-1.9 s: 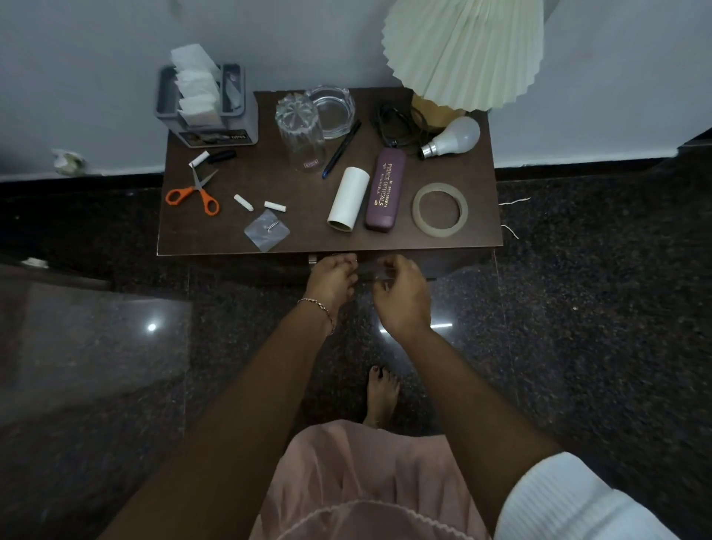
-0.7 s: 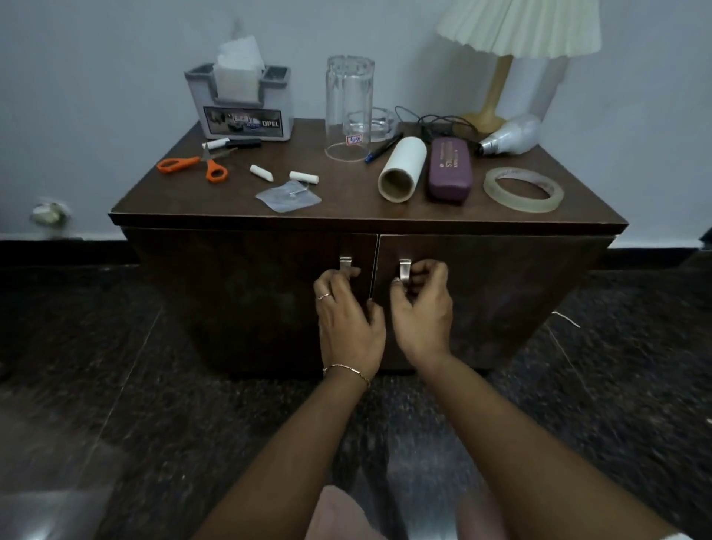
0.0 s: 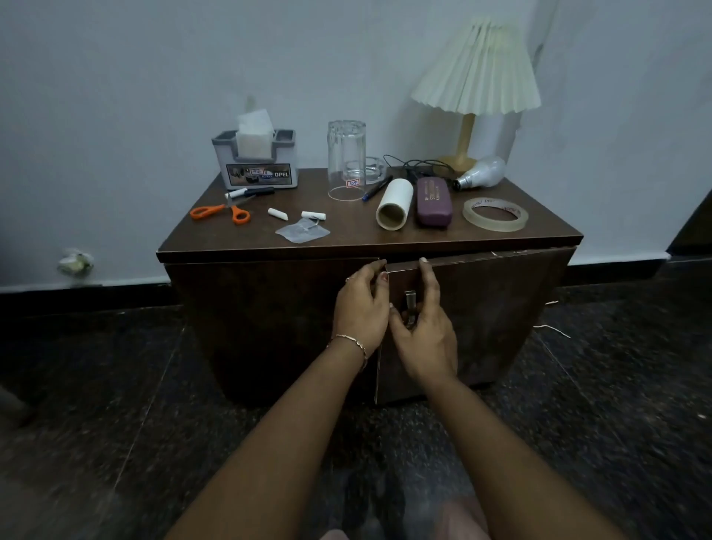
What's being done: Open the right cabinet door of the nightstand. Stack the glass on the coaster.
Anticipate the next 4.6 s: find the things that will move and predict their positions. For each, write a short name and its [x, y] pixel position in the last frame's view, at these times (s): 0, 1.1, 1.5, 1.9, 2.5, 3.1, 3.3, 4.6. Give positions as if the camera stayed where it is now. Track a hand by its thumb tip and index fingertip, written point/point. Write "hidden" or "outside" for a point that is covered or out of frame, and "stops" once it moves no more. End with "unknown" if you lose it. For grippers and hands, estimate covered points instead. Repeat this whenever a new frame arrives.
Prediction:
dark wooden cabinet door: [473, 317] [593, 421] [646, 432] [644, 410] [659, 324] hidden hidden hidden
clear drinking glass: [346, 159] [346, 159] [346, 159] [346, 159] [346, 159] [345, 150] [344, 147] [365, 124]
left hand: [383, 272]/[386, 261] [603, 398]/[586, 402] [678, 403]/[649, 371] [628, 335]/[600, 298] [376, 157]/[368, 143] [335, 149]/[335, 173] [333, 141]/[339, 174] [383, 131]/[359, 113]
right hand: [391, 306]/[431, 258] [566, 327]/[586, 298] [664, 335]/[651, 287] [650, 335]/[646, 280] [399, 181]/[408, 139] [333, 140]/[346, 104] [329, 135]/[341, 116] [360, 160]/[373, 143]

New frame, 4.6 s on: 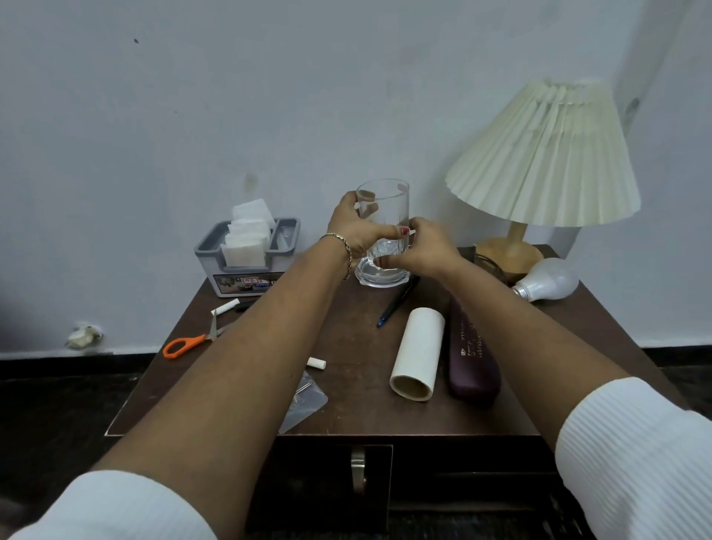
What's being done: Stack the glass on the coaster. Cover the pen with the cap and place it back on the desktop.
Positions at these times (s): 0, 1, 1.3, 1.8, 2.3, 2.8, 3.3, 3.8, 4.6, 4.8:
clear drinking glass: [383, 220] [362, 236] stops
black pen with blue tip: [397, 302] [397, 302] [397, 302] [408, 289] [384, 276] [319, 274] [334, 289] [340, 294] [362, 270] [368, 267]
black pen cap: [245, 305] [245, 305] [245, 305] [245, 305] [245, 305] [245, 305] [245, 305] [280, 315] [309, 277] [311, 275]
left hand: [407, 232]/[376, 201] [384, 246]/[348, 218] [377, 250]/[328, 225] [415, 299]/[387, 296] [375, 287]/[364, 286] [248, 298]/[249, 285] [257, 303]/[252, 287] [274, 309]/[269, 292] [303, 280]/[311, 266] [303, 279]/[309, 266]
right hand: [376, 263]/[395, 233] [370, 275]/[385, 253] [389, 282]/[399, 256] [444, 271]/[433, 271] [381, 285]/[368, 271] [330, 279]/[325, 274] [345, 293]/[340, 285] [349, 295]/[344, 287] [379, 273]/[356, 260] [387, 270]/[366, 257]

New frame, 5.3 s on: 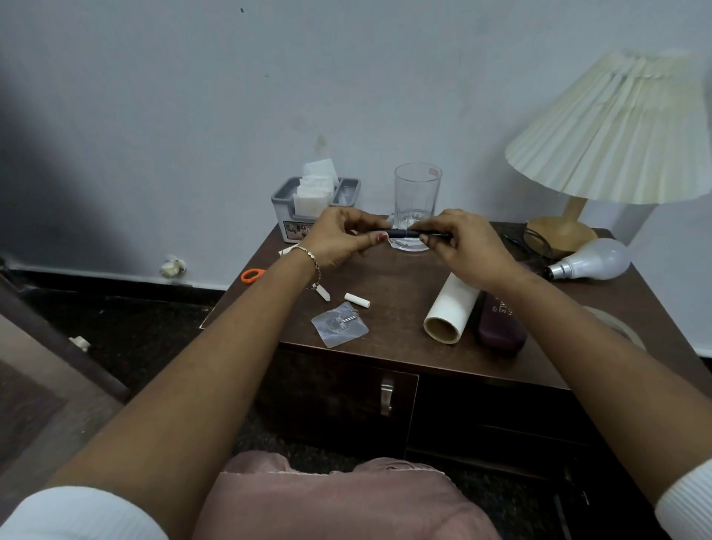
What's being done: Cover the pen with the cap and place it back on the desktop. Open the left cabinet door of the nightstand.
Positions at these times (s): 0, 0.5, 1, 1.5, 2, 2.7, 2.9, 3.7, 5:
dark wooden cabinet door: [334, 406] [334, 406] [334, 406] [334, 406] [334, 406] [334, 406] [334, 406] [320, 386] [290, 451]
black pen with blue tip: [421, 234] [415, 241] [393, 261] stops
black pen cap: [394, 233] [391, 242] [368, 261] [372, 266] [353, 268] stops
left hand: [385, 237]/[387, 227] [380, 243]/[384, 237] [360, 266]/[361, 255] [365, 268]/[363, 257] [324, 262]/[328, 254] [287, 328]/[290, 309] [310, 360]/[317, 341] [358, 429]/[363, 376] [238, 493]/[247, 425]
right hand: [424, 236]/[410, 226] [413, 243]/[401, 233] [421, 259]/[402, 254] [413, 260]/[403, 247] [351, 262]/[343, 253] [296, 310]/[287, 308] [316, 354]/[315, 348] [389, 419]/[413, 379] outside/[222, 533]

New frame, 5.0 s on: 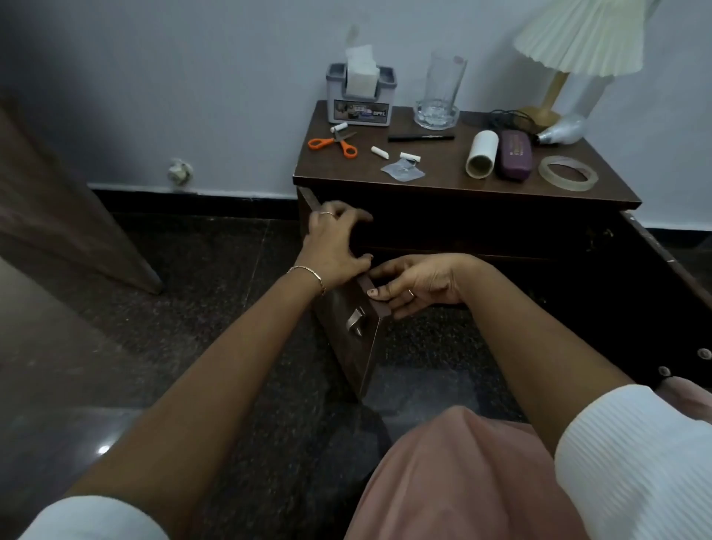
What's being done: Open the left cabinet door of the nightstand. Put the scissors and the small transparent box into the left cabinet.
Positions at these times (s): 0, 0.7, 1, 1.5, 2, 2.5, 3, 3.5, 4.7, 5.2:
dark wooden cabinet door: [339, 301] [288, 298] [289, 296] stops
orange-handled scissors: [336, 143] [336, 143] [336, 143] [336, 143] [346, 146] [337, 142] [339, 141] [353, 148] [357, 238] [350, 221]
small transparent plastic packet: [403, 170] [403, 170] [403, 170] [403, 170] [403, 170] [403, 170] [403, 170] [398, 172] [383, 230] [376, 216]
left hand: [374, 257]/[371, 219] [274, 261]/[278, 256] [273, 259]/[268, 255] [329, 172]/[315, 153] [354, 151]/[327, 145] [349, 150]/[335, 156] [350, 141]/[335, 146] [352, 146]/[353, 149] [347, 240]/[353, 228] [348, 223]/[341, 214]
right hand: [370, 297]/[360, 288] [230, 308]/[281, 251] [237, 301]/[274, 244] [362, 181]/[368, 171] [363, 156]/[358, 147] [363, 159]/[355, 147] [368, 145]/[367, 135] [397, 184]/[405, 167] [401, 233]/[398, 219] [387, 225]/[380, 216]

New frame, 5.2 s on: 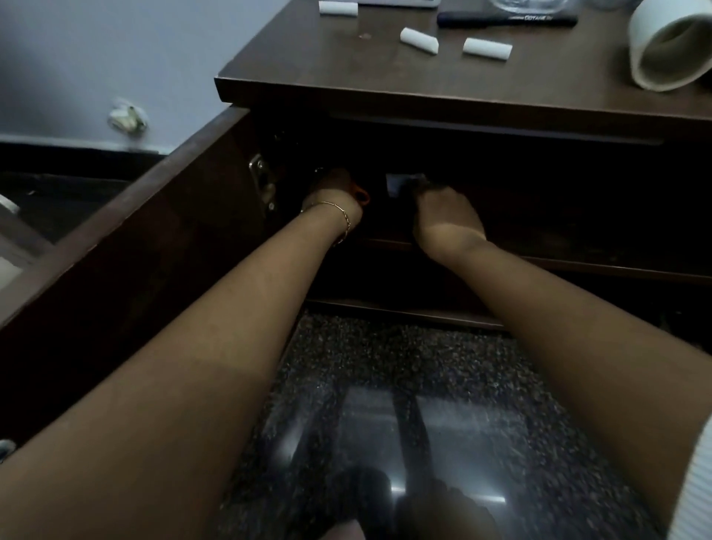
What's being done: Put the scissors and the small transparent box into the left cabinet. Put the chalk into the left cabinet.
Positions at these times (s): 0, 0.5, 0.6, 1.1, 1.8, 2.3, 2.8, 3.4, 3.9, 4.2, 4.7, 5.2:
orange-handled scissors: [358, 194] [352, 188] [343, 183] stops
small transparent plastic packet: [403, 185] [392, 174] [402, 176] stops
white chalk piece: [338, 9] [338, 9] [338, 9] [338, 9] [338, 9] [342, 26] [429, 112] [433, 207] [432, 194] stops
white chalk piece: [487, 49] [487, 49] [487, 49] [487, 49] [477, 43] [500, 8] [509, 153] [497, 211] [466, 196] [463, 200] [455, 208] [455, 208]
left hand: [354, 197]/[344, 181] [346, 198]/[342, 180] [349, 199]/[347, 176] [407, 58]/[388, 63] [345, 19]/outside [345, 5]/[329, 11] [447, 102]/[436, 87] [442, 199]/[427, 184] [441, 192]/[428, 181] [444, 192]/[426, 180] [425, 211]/[414, 185] [418, 201]/[414, 185]
right hand: [423, 202]/[410, 186] [414, 197]/[410, 163] [413, 203]/[410, 169] [459, 155]/[448, 111] [478, 30]/[472, 37] outside [514, 149]/[511, 125] [494, 211]/[501, 207] [470, 196]/[473, 192] [462, 197]/[480, 188] [473, 227]/[496, 206] [472, 220]/[483, 203]

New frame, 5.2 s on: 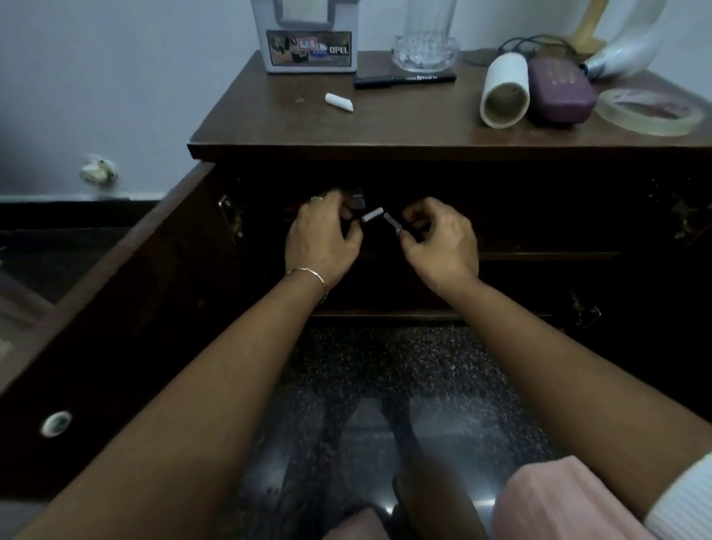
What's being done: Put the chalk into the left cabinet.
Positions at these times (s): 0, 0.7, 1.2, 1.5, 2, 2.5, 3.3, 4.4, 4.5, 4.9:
black pen with blue tip: [407, 79] [407, 79] [395, 83] [377, 94] [423, 40] [443, 163] [453, 223] hidden hidden hidden
black pen cap: [370, 82] [370, 82] [369, 85] [365, 97] outside [501, 125] hidden hidden hidden hidden
white chalk piece: [339, 102] [339, 102] [330, 83] [335, 89] [346, 91] [346, 181] [373, 231] [378, 225] stops
left hand: [356, 220]/[352, 208] [327, 104]/[335, 70] [338, 77]/[334, 82] [345, 78]/[337, 86] [353, 85]/[348, 91] [351, 175]/[347, 172] [379, 228]/[373, 228] [360, 206]/[363, 222] [361, 203]/[362, 219] [374, 217]/[367, 225]
right hand: [400, 230]/[406, 216] [395, 116]/[391, 107] [398, 74]/[389, 57] [387, 70]/[368, 67] outside [487, 130]/[497, 103] [455, 221]/[463, 216] [428, 208]/[434, 208] [432, 211]/[439, 211] [455, 227]/[460, 225]

